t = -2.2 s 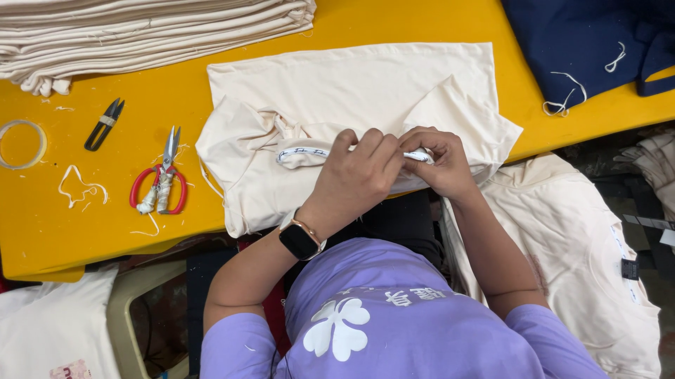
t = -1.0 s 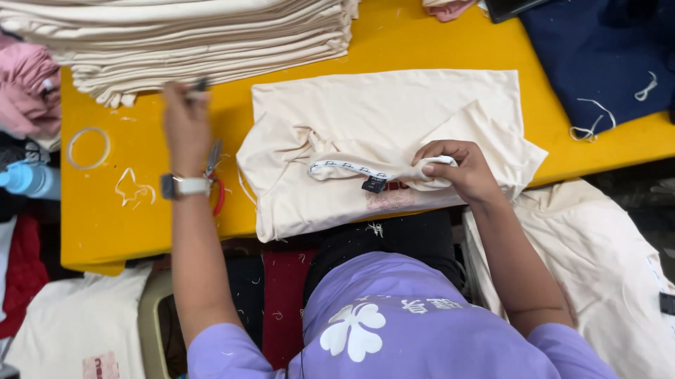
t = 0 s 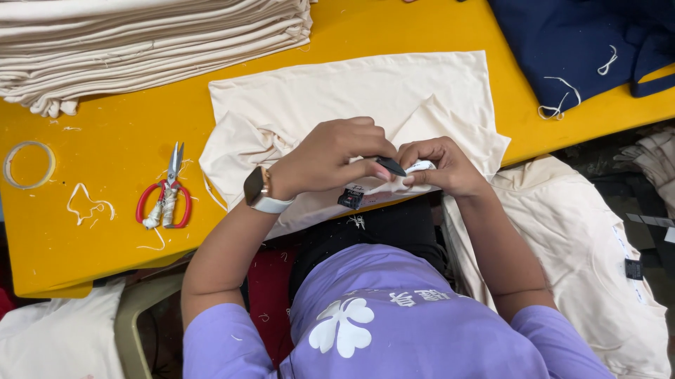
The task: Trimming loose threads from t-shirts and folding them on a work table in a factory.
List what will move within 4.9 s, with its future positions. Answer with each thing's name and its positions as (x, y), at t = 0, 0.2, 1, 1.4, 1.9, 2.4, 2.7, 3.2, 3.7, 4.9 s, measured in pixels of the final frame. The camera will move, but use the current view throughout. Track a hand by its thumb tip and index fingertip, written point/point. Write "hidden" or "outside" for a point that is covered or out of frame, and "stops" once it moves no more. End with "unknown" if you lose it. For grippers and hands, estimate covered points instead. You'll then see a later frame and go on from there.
cream t-shirt: (353, 114) (369, 116) (371, 118) (376, 118) (353, 141) (359, 123) (361, 125) (366, 128) (353, 135) (351, 133)
black thread snips: (388, 165) (382, 156) (384, 161) (388, 164) (315, 111) (370, 169) (375, 167) (355, 143) (151, 132) (135, 153)
left hand: (393, 175)/(395, 160) (386, 170)/(383, 147) (389, 175)/(387, 152) (392, 174)/(386, 153) (323, 121)/(319, 103) (378, 175)/(374, 157) (383, 176)/(374, 157) (358, 150)/(353, 131) (163, 127)/(148, 114) (300, 173)/(291, 162)
right hand: (401, 181)/(405, 177) (401, 181)/(404, 177) (398, 182)/(404, 176) (399, 181)/(404, 176) (399, 179)/(401, 170) (392, 183)/(397, 178) (393, 184)/(398, 178) (394, 181)/(396, 176) (404, 156)/(406, 150) (303, 173)/(304, 158)

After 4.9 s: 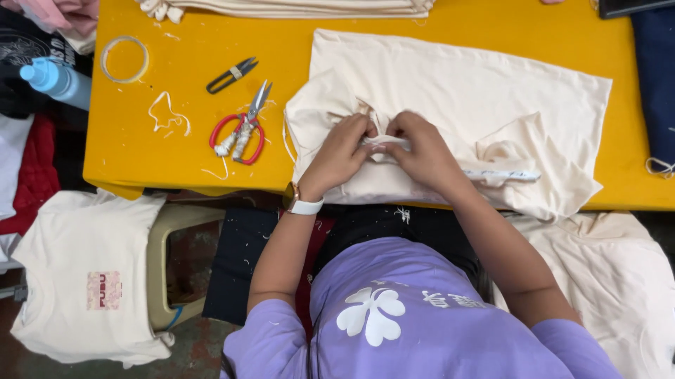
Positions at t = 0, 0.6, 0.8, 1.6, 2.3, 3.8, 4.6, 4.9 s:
cream t-shirt: (448, 124) (443, 103) (444, 101) (448, 107) (454, 117) (453, 128) stops
left hand: (379, 149)/(374, 134) (383, 128)/(383, 132) (384, 126)/(380, 124) (394, 144)/(386, 125) (400, 147)/(397, 136) (412, 174)/(401, 164) (417, 180)/(409, 162) (415, 181)/(409, 165)
right hand: (385, 149)/(390, 135) (398, 153)/(399, 120) (392, 155)/(396, 120) (394, 165)/(400, 130) (410, 176)/(415, 143) (414, 200)/(424, 165) (417, 203)/(428, 167) (417, 206)/(428, 170)

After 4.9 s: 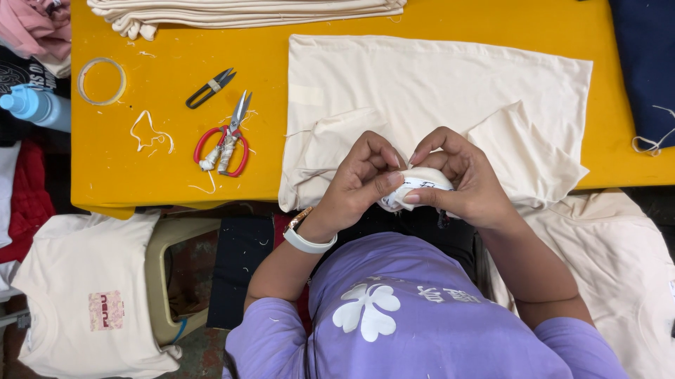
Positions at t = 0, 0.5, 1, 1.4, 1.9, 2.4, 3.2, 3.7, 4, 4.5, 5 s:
cream t-shirt: (432, 118) (436, 128) (434, 128) (440, 121) (445, 130) (454, 129) (451, 132) (450, 136) (464, 131) (435, 117) (459, 120)
left hand: (400, 174)/(393, 159) (343, 116)/(355, 97) (354, 134)/(356, 128) (495, 164)/(515, 145) (466, 83)/(447, 112) (487, 103)/(484, 132) (492, 167)/(487, 160) (446, 131)/(480, 122) (499, 29)/(530, 9) outside (535, 3)/outside
right hand: (405, 199)/(414, 162) (474, 187)/(473, 176) (513, 166)/(525, 164) (531, 145)/(531, 153) (500, 171)/(494, 160) (488, 150)/(490, 143) (501, 152)/(486, 165) (498, 173)/(496, 156) (520, 233)/(524, 230) (473, 165)/(483, 132) outside

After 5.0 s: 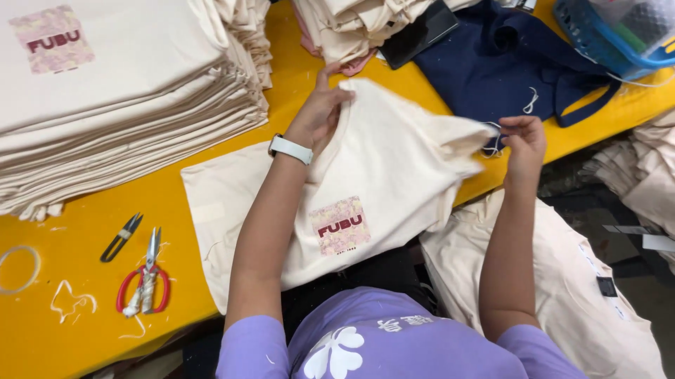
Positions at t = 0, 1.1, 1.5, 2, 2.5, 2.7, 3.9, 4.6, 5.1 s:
cream t-shirt: (343, 189) (331, 197) (325, 192) (320, 197) (321, 190) (321, 196) (321, 202) (313, 214) (313, 207)
left hand: (350, 96)/(340, 66) (415, 165)/(387, 126) (416, 223)/(405, 190) (289, 194)/(268, 168) (306, 222)/(314, 208) (290, 191)/(272, 187) (285, 245)/(268, 207) (267, 259)/(285, 246) (165, 288)/(145, 290)
right hand: (505, 138)/(510, 123) (492, 104)/(493, 100) (453, 114)/(456, 111) (356, 166)/(345, 146) (325, 219)/(332, 210) (390, 214)/(401, 211) (405, 210)/(383, 193) (429, 208)/(424, 237) (369, 217)/(385, 139)

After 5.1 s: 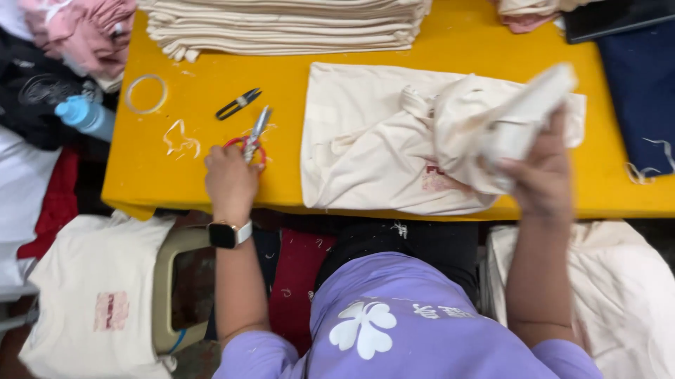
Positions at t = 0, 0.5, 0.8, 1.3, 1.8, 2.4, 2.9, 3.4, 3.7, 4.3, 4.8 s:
red-handled scissors: (251, 144) (247, 116) (403, 181) (446, 195) (454, 191) stops
left hand: (259, 159)/(243, 152) (263, 141)/(242, 125) (401, 207)/(404, 184) (431, 218)/(433, 204) (437, 214)/(440, 200) (440, 217)/(442, 202) (436, 218)/(438, 206) (439, 219)/(441, 209) (437, 221)/(436, 209) (439, 217)/(443, 202) (437, 220)/(443, 205)
right hand: (503, 166)/(558, 92) (479, 161)/(523, 136) (484, 167)/(501, 141) (483, 179)/(521, 144) (481, 179)/(523, 149) (479, 180)/(517, 152) (490, 172)/(521, 149) (486, 173)/(523, 147) (490, 170)/(532, 140) (484, 176)/(529, 147) (486, 176)/(514, 152)

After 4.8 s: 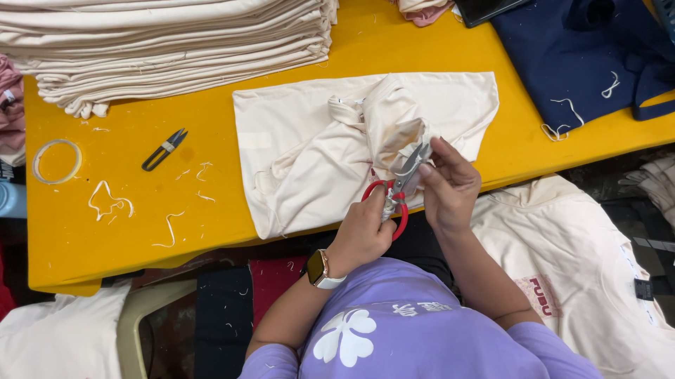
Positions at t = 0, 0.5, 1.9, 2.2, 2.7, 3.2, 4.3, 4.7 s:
red-handled scissors: (394, 194) (390, 195) (386, 198) (384, 199) (387, 197) (381, 196) (390, 202) (393, 200)
left hand: (386, 222)/(388, 206) (380, 225)/(382, 206) (377, 225)/(380, 209) (376, 227)/(378, 214) (379, 225)/(379, 210) (378, 223)/(377, 209) (381, 227)/(381, 216) (384, 227)/(385, 214)
right hand: (421, 169)/(439, 142) (414, 171)/(428, 130) (409, 174)/(433, 133) (414, 167)/(435, 132) (408, 178)/(430, 139) (417, 171)/(432, 141) (423, 173)/(441, 143) (416, 177)/(440, 140)

